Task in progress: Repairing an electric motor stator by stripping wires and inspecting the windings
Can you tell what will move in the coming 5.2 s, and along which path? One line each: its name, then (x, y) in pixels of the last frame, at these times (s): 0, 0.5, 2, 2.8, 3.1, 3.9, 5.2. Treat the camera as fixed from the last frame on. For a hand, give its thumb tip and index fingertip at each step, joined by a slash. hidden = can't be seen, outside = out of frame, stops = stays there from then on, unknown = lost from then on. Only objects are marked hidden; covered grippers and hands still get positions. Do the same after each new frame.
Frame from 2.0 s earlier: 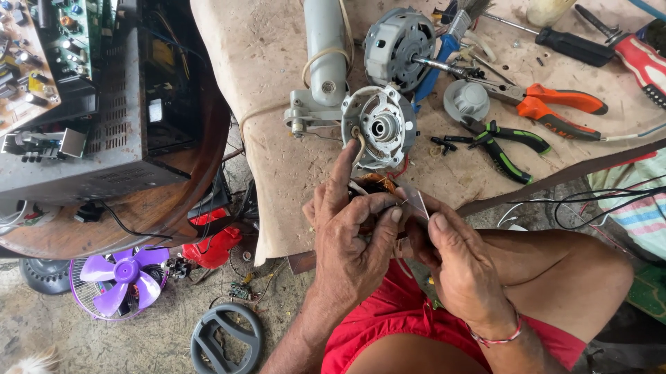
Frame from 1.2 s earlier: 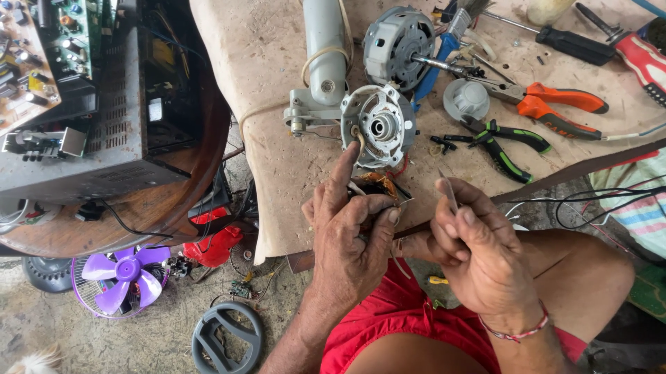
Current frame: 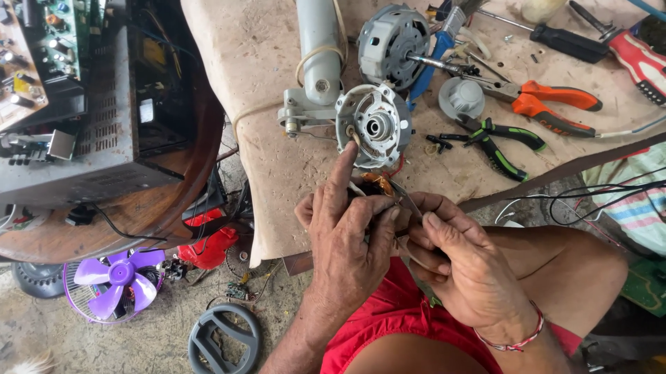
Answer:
flat metal cutter blade: (412, 207) (430, 206) (406, 216) (420, 215) (419, 201) (444, 193) (411, 223)
short white wire piece: (357, 191) (354, 192) (358, 193) (388, 268) (384, 256) (383, 214) (356, 229)
left hand: (392, 207)/(393, 205) (386, 211)/(388, 205) (392, 211)/(390, 210) (386, 214)/(391, 201) (375, 215)/(377, 182) (413, 229)/(407, 219) (399, 238)/(396, 219)
right hand: (426, 221)/(409, 204) (438, 230)/(438, 210) (418, 230)/(400, 205) (409, 214)/(404, 194) (415, 209)/(410, 187) (423, 200)/(418, 210) (426, 240)/(406, 210)

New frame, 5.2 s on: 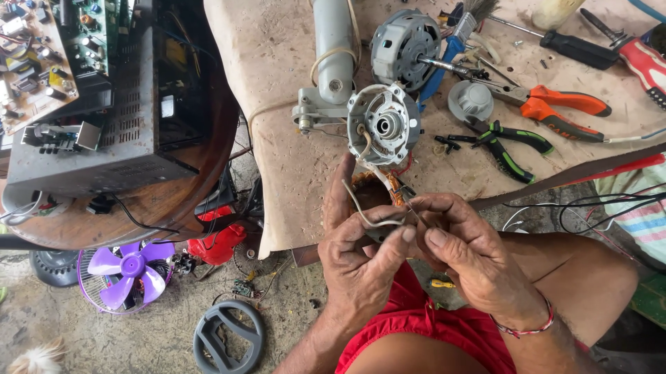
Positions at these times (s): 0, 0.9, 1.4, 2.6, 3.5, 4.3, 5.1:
flat metal cutter blade: (418, 218) (415, 218) (413, 219) hidden (420, 215) (450, 193) (454, 201)
short white wire piece: (365, 219) (361, 210) (363, 211) (366, 212) (365, 193) stops
left hand: (407, 228)/(404, 211) (401, 216)/(397, 209) (399, 215)/(395, 209) (404, 216)/(401, 209) (393, 209)/(392, 209) (394, 211)/(393, 211) (396, 213)/(393, 210)
right hand: (432, 234)/(413, 205) (456, 218)/(429, 200) (426, 233)/(407, 209) (468, 224)/(443, 196) (429, 229)/(414, 207) (456, 211)/(438, 188) (464, 219)/(441, 195)

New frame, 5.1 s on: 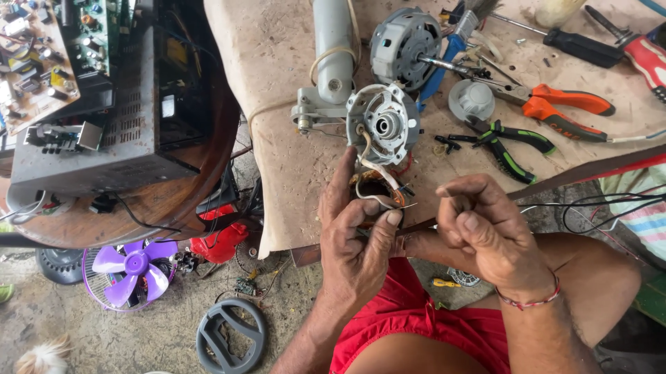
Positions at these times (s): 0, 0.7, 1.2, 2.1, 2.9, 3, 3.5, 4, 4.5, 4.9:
flat metal cutter blade: (454, 202) (436, 212) (436, 218) (445, 209) (477, 192) (473, 195) (453, 208) (434, 221) (452, 208) (443, 215)
short white wire piece: (367, 197) (414, 246) (418, 248) (426, 251) (431, 212) (432, 210) (430, 209) (428, 207) stops
left hand: (396, 214)/(392, 210) (423, 234)/(423, 214) (424, 237)/(414, 219) (424, 219)/(416, 215) (420, 227)/(419, 216) (420, 221)/(416, 215) (422, 223)/(420, 213) (414, 211)/(415, 212) (425, 211)/(427, 212) (419, 220)/(429, 215)
right hand: (463, 220)/(441, 196) (460, 233)/(439, 217) (451, 232)/(423, 210) (466, 224)/(446, 221) (491, 214)/(465, 191) (473, 229)/(448, 202) (462, 227)/(441, 206) (449, 232)/(424, 211) (467, 226)/(443, 205) (456, 226)/(439, 211)

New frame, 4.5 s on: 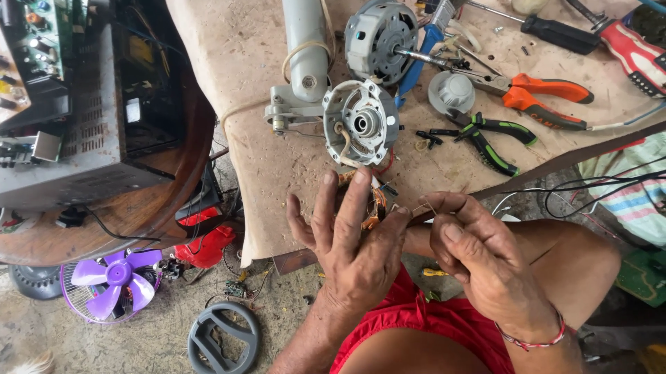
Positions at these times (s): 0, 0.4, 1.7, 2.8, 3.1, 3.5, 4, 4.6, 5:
flat metal cutter blade: (431, 208) (422, 216) hidden (415, 216) (458, 190) (414, 227) (414, 232) (420, 217) (544, 81)
short white wire piece: (403, 209) (401, 208) (406, 207) (408, 205) (409, 204) (405, 209) (399, 215) (389, 217) (387, 220)
left hand: (403, 215)/(404, 215) (396, 224)/(407, 217) (394, 216)/(400, 212) (400, 217)/(400, 212) (399, 209)/(397, 210) (395, 222)/(392, 218) (393, 223)/(393, 210) (384, 224)/(385, 215) (384, 232)/(383, 221)
right hand: (446, 227)/(422, 205) (435, 227)/(418, 211) (477, 211)/(458, 188) (435, 233)/(411, 208) (472, 207)/(446, 182) (431, 243)/(408, 213) (434, 247)/(408, 205) (425, 230)/(412, 205) (536, 86)/(548, 57)

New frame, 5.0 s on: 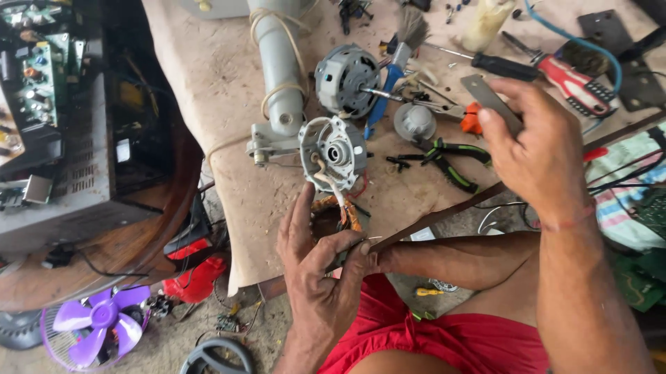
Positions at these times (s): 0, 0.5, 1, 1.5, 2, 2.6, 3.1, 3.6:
short white wire piece: (364, 234) (363, 237) (362, 234) (368, 267) (382, 239) (381, 242) (373, 229) (379, 221)
copper-wound motor stator: (332, 219) (332, 219) (332, 219) (335, 226) (333, 229) (332, 232) (338, 232) (339, 234)
left hand: (361, 245)/(360, 235) (359, 243)/(355, 238) (357, 245)/(353, 236) (358, 241)/(354, 239) (341, 245)/(337, 221) (346, 243)/(337, 215) (330, 241)/(336, 235) (333, 245)/(332, 210)
right hand: (484, 109)/(492, 85) (481, 123)/(472, 117) (374, 274)/(371, 250) (383, 290)/(377, 276) (407, 255)/(406, 248) (407, 264)/(405, 256) (413, 272)/(392, 264) (421, 260)/(400, 253)

